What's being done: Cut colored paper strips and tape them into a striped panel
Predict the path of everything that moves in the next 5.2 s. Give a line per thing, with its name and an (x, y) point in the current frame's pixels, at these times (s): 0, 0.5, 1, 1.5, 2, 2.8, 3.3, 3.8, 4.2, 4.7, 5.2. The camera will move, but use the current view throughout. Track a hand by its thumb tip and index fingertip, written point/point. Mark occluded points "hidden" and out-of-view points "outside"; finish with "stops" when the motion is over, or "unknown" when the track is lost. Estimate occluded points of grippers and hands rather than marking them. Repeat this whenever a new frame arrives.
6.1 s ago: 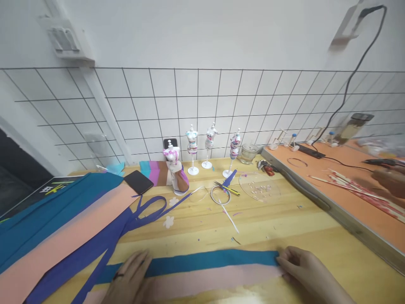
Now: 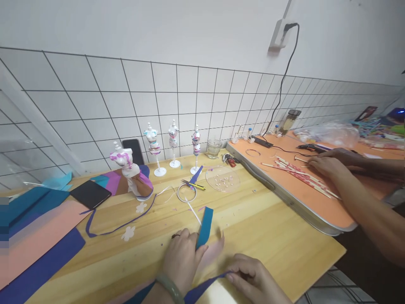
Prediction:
teal paper strip: (204, 232) (221, 243) (225, 255) (219, 263) (217, 263) (227, 265) (213, 257) (211, 262) (211, 274) (216, 253) (219, 251)
pale pink paper strip: (212, 252) (228, 259) (224, 272) hidden hidden (225, 255) (220, 252) (215, 249) (211, 249) (219, 245) (221, 244)
dark blue paper strip: (202, 288) (229, 275) (227, 275) (226, 277) (225, 277) (219, 271) (220, 273) (218, 274) (221, 271) (218, 277) (221, 275)
left hand: (200, 244)/(199, 245) (207, 260)/(219, 248) (207, 268)/(217, 257) (210, 274)/(216, 265) (208, 276)/(216, 265) (212, 265)/(227, 262) (222, 264)/(232, 267) (220, 268)/(228, 264) (217, 261)/(224, 256) (216, 257)/(224, 247) (223, 260)/(231, 251)
right hand: (225, 272)/(226, 286) (236, 265)/(239, 282) (241, 259)/(240, 271) (242, 259)/(241, 270) (243, 259)/(242, 262) (234, 267)/(225, 262) (230, 265)/(229, 264) (226, 256)/(221, 255) (229, 252)/(227, 257) (228, 252)/(224, 258) (228, 249)/(226, 255)

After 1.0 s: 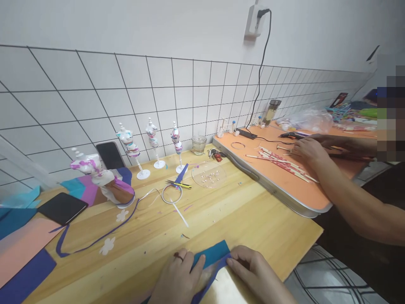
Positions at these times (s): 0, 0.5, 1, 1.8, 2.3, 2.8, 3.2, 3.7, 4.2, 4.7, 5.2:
teal paper strip: (210, 255) (205, 264) (203, 264) (205, 269) (191, 263) (189, 269) (188, 283) (193, 258) (196, 257) (197, 252) (197, 260)
pale pink paper strip: (206, 275) hidden hidden (196, 264) (190, 261) (185, 259) (181, 259) (189, 254) (189, 253) (165, 277) outside
dark blue paper strip: (212, 275) (211, 277) (211, 278) (197, 277) (197, 280) (196, 281) (199, 278) (195, 285) (197, 283) (199, 279) (198, 288)
left hand: (193, 271)/(203, 258) (195, 277)/(201, 266) (193, 280)/(201, 266) (192, 272)/(207, 265) (199, 270)/(212, 270) (197, 275)/(209, 267) (193, 269)/(204, 260) (193, 264)/(204, 250) (198, 267)/(210, 253) (199, 266)/(212, 258) (201, 269)/(213, 265)
right hand: (226, 257)/(225, 269) (227, 256)/(226, 268) (228, 256)/(227, 259) (211, 271)/(202, 268) (208, 269)/(207, 269) (205, 260)/(198, 261) (208, 255)/(206, 260) (205, 257)/(203, 262) (205, 253)/(204, 259) (205, 251)/(207, 255) (196, 267)/(192, 272)

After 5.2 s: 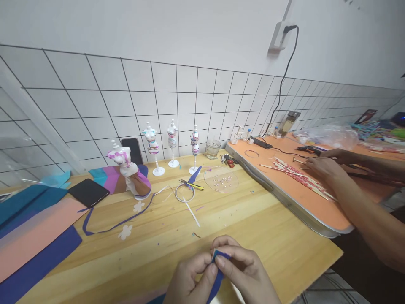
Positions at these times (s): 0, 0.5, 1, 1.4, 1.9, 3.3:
teal paper strip: (216, 253) (192, 244) (168, 189) (156, 117) (152, 65) (207, 245)
pale pink paper strip: (184, 263) (155, 282) hidden hidden hidden hidden
dark blue paper strip: (217, 279) (209, 238) (188, 180) (173, 180) (164, 173) (202, 239)
left hand: (221, 262)/(229, 262) (180, 232)/(186, 215) (191, 210)/(205, 199) (177, 200)/(204, 202) (177, 195)/(202, 186) (161, 297)/(164, 302)
right hand: (216, 259)/(212, 263) (264, 123)/(258, 130) unknown

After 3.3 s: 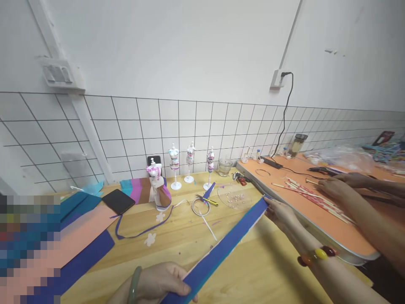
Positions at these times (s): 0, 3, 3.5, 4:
teal paper strip: (227, 256) hidden hidden (196, 264)
dark blue paper strip: (221, 249) hidden hidden (190, 260)

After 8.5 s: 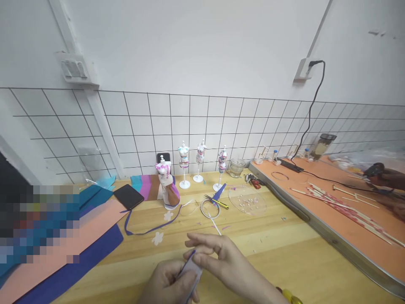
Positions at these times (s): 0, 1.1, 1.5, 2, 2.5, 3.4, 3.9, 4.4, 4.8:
pale pink paper strip: (192, 272) (161, 288) (167, 253) (171, 253) (173, 251) (178, 248) (181, 248) (181, 247) (183, 250)
dark blue paper strip: (190, 256) (167, 245) (171, 243) (174, 249) hidden hidden hidden hidden hidden
yellow and black snips: (219, 203) (196, 225) (191, 233) (194, 232) (195, 232) (193, 233) (192, 234) (219, 214) (225, 217)
left hand: (197, 269)/(196, 298) (165, 234)/(177, 242) (166, 230)/(178, 240) (172, 231)/(179, 243) unknown
right hand: (193, 256)/(185, 236) (203, 226)/(198, 228) (195, 239)/(193, 229) (196, 240)/(194, 228) (196, 242)/(195, 228) (199, 242)/(194, 233) (198, 243)/(193, 232) (222, 220)/(223, 221) (216, 220)/(215, 217)

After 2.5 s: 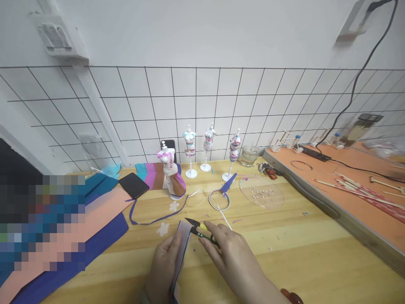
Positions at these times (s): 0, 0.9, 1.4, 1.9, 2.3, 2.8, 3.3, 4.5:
teal paper strip: hidden hidden hidden hidden hidden (193, 299) (172, 261) hidden
pale pink paper strip: (178, 248) (183, 245) (187, 245) (187, 244) (189, 248) (202, 255) (180, 247) (182, 238)
yellow and black snips: (203, 231) (200, 232) (199, 233) (230, 208) (237, 211) (246, 216) stops
right hand: (204, 239)/(202, 223) (207, 242)/(201, 229) (206, 243)/(201, 229) (233, 214)/(234, 214) (226, 214)/(225, 210) (213, 223)/(215, 233) (213, 225)/(215, 232) (199, 240)/(195, 240)

